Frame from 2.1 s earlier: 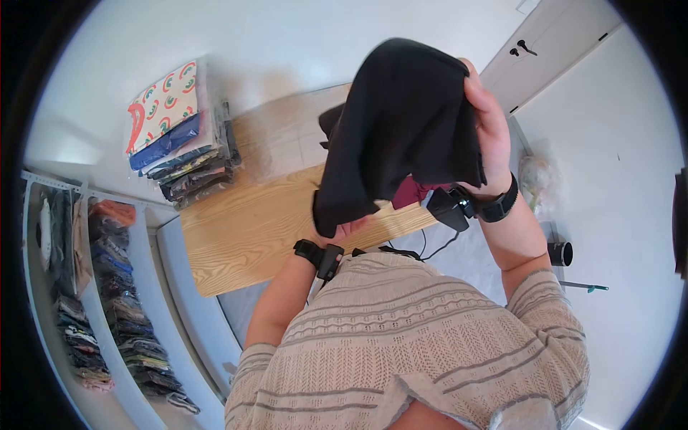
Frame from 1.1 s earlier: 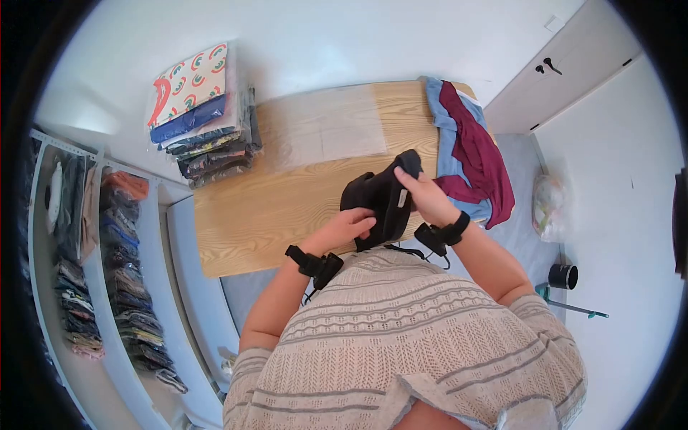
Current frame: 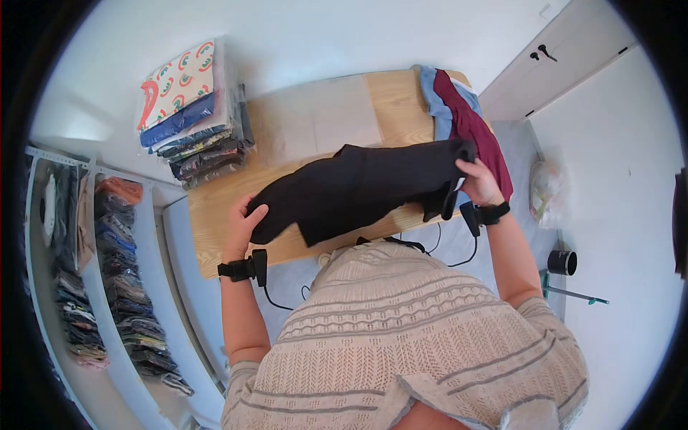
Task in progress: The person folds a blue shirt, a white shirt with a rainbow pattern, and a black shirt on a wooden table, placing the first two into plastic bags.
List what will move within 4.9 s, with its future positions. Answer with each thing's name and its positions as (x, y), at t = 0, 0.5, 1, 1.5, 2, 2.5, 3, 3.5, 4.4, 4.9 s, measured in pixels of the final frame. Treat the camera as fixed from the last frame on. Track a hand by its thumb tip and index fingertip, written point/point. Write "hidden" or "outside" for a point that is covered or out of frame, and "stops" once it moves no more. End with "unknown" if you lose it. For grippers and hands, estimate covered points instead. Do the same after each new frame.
black short-sleeved shirt: (357, 188) (351, 218) (347, 218) (351, 210) (315, 188) (329, 157) (329, 163) (334, 184) stops
left hand: (263, 204)/(266, 196) (287, 222)/(287, 218) (285, 222)/(286, 219) (259, 240)/(258, 231) (216, 191)/(217, 181) (264, 177)/(255, 162) (277, 222)/(268, 223) (281, 253)/(276, 253) (273, 257)/(267, 257) (267, 255)/(270, 250)
right hand: (460, 160)/(449, 152) (405, 205)/(403, 201) (392, 198)/(406, 186) (436, 182)/(429, 174) (431, 144)/(421, 131) (404, 150)/(408, 143) (398, 188)/(401, 188) (413, 207)/(415, 208) (407, 205)/(416, 206) (416, 202)/(417, 197)

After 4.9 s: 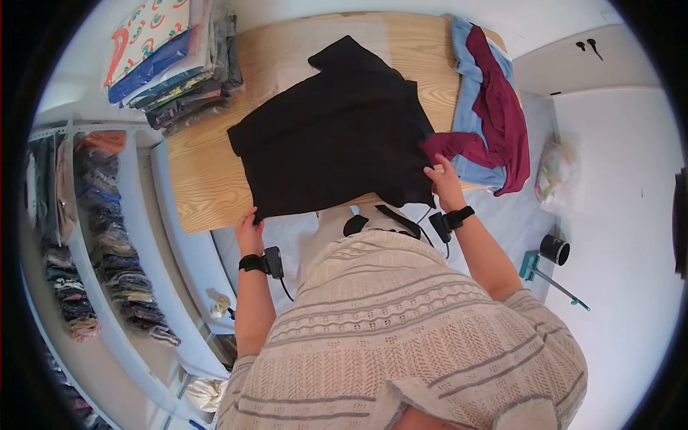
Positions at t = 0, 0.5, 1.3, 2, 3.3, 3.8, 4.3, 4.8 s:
black short-sleeved shirt: (333, 138) (327, 118) (336, 133) (340, 134) (357, 134) (350, 134) stops
left hand: (250, 213)/(254, 207) (241, 174)/(236, 166) (270, 209)/(267, 188) (378, 180)/(387, 163) (358, 134)/(362, 123) (353, 141)/(347, 129) (338, 173)/(347, 172) (336, 178)/(344, 170)
right hand: (428, 172)/(428, 164) (414, 104)/(410, 102) (430, 147)/(429, 150) (405, 177)/(415, 161) (416, 171)/(420, 164) (415, 172)/(420, 165) (420, 175)/(419, 164) (418, 178)/(418, 167)

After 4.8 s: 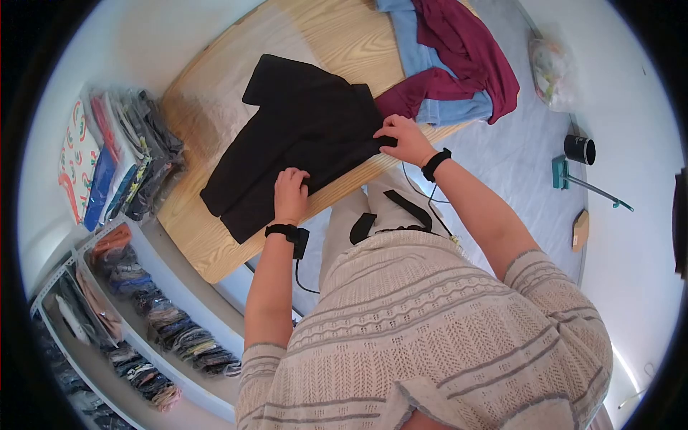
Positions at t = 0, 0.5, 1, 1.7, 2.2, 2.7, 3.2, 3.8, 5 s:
left hand: (303, 187)/(306, 177) (297, 127)/(293, 119) (268, 191)/(248, 186) (289, 132)/(279, 124) (300, 132)/(295, 117) (303, 132)/(299, 118) (301, 182)/(307, 177) (300, 192)/(306, 183) (306, 190)/(301, 168)
right hand: (386, 149)/(381, 137) (380, 142)/(374, 127) (391, 141)/(399, 137) (388, 146)/(389, 138) (385, 150)/(392, 140) (385, 152)/(392, 142) (385, 152)/(392, 141) (390, 155)/(390, 142) (360, 167)/(350, 156)

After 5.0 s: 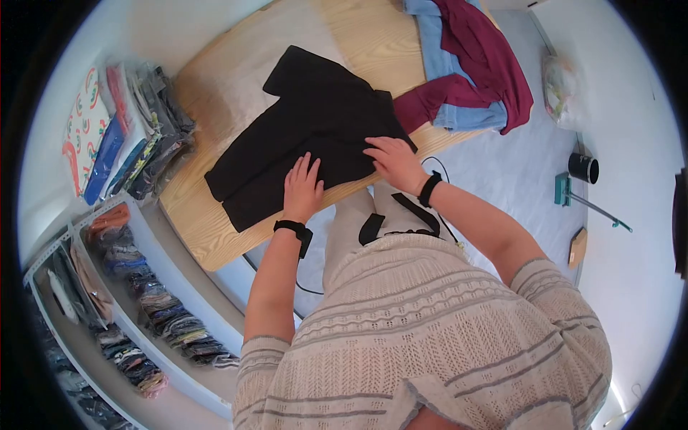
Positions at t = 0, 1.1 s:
black short-sleeved shirt: (306, 138) (287, 148)
left hand: (319, 182)/(316, 160) (210, 174)/(205, 169)
right hand: (378, 164)/(369, 152) (316, 68)/(322, 59)

